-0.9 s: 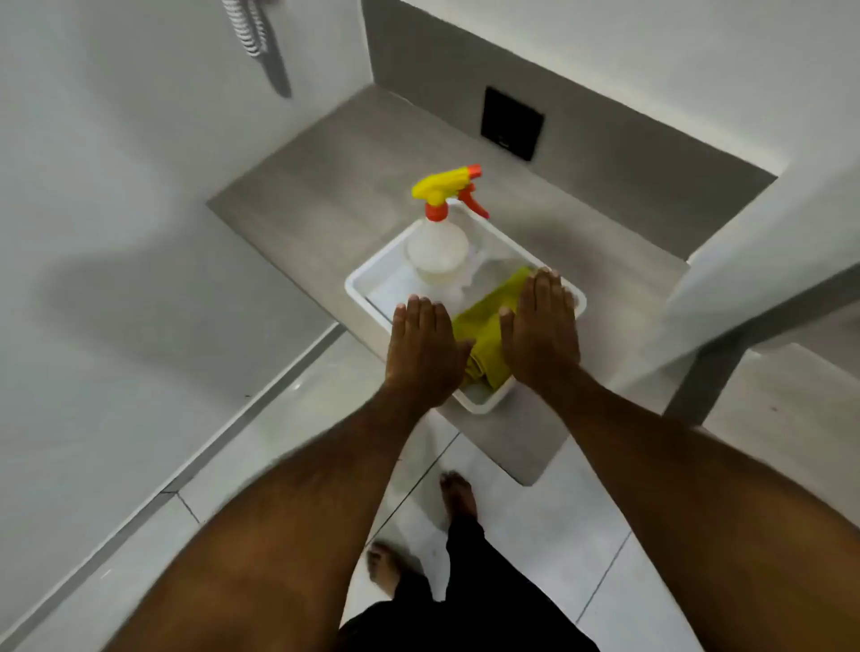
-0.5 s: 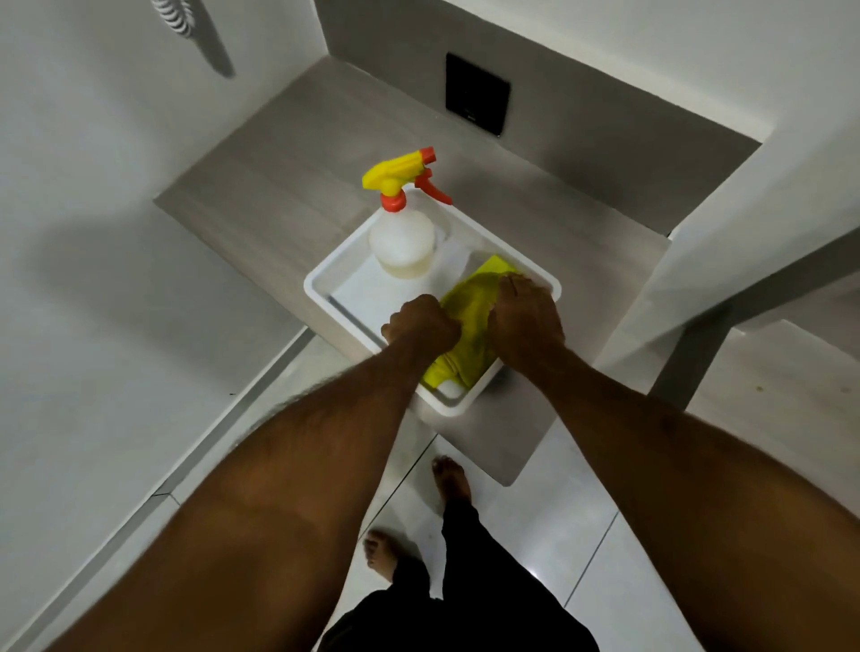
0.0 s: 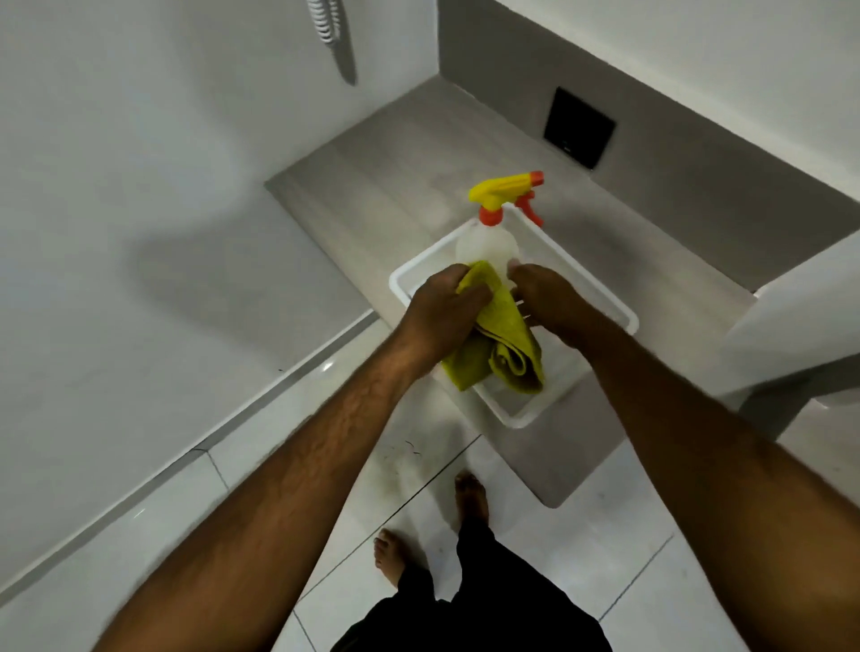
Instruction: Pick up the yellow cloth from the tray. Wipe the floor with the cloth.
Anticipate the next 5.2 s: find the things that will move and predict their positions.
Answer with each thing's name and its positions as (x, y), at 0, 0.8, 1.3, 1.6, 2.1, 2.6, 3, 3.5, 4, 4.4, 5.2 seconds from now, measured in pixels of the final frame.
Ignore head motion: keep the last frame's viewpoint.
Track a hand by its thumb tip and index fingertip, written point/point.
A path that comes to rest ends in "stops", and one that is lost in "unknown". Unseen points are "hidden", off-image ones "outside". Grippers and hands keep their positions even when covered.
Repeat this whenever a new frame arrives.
yellow cloth: (494, 331) (315, 448) (401, 472) (400, 466) (399, 481) (392, 473) (384, 471) (376, 455) (394, 437) (401, 448) (394, 468)
left hand: (483, 287)/(491, 289) (293, 462)/(293, 464) (386, 483)/(385, 488) (365, 509)/(340, 476) (365, 522)/(331, 481) stops
right hand: (508, 261)/(494, 283) (340, 423)/(343, 416) (415, 458)/(414, 452) (408, 452)/(422, 439) (395, 492)/(381, 484) (389, 486)/(371, 482) (377, 485)/(362, 476) (376, 471)/(359, 469) (386, 440)/(382, 423) (398, 460)/(387, 447) (384, 470)/(389, 451)

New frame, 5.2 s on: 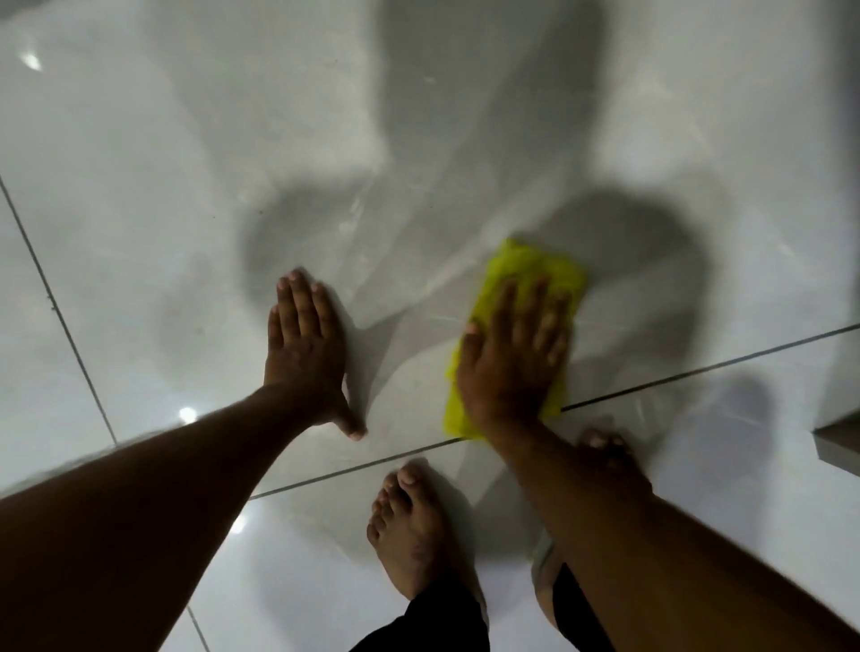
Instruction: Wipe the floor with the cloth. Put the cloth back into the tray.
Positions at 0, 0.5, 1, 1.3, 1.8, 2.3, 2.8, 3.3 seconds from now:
yellow cloth: (516, 341) (532, 352) (490, 381) hidden hidden hidden hidden hidden
left hand: (374, 441)/(311, 281) (374, 426)/(313, 279) (427, 370)/(398, 365) unknown
right hand: (474, 325)/(507, 280) (471, 347)/(495, 293) (532, 395)/(540, 351) (784, 438)/(685, 494) unknown

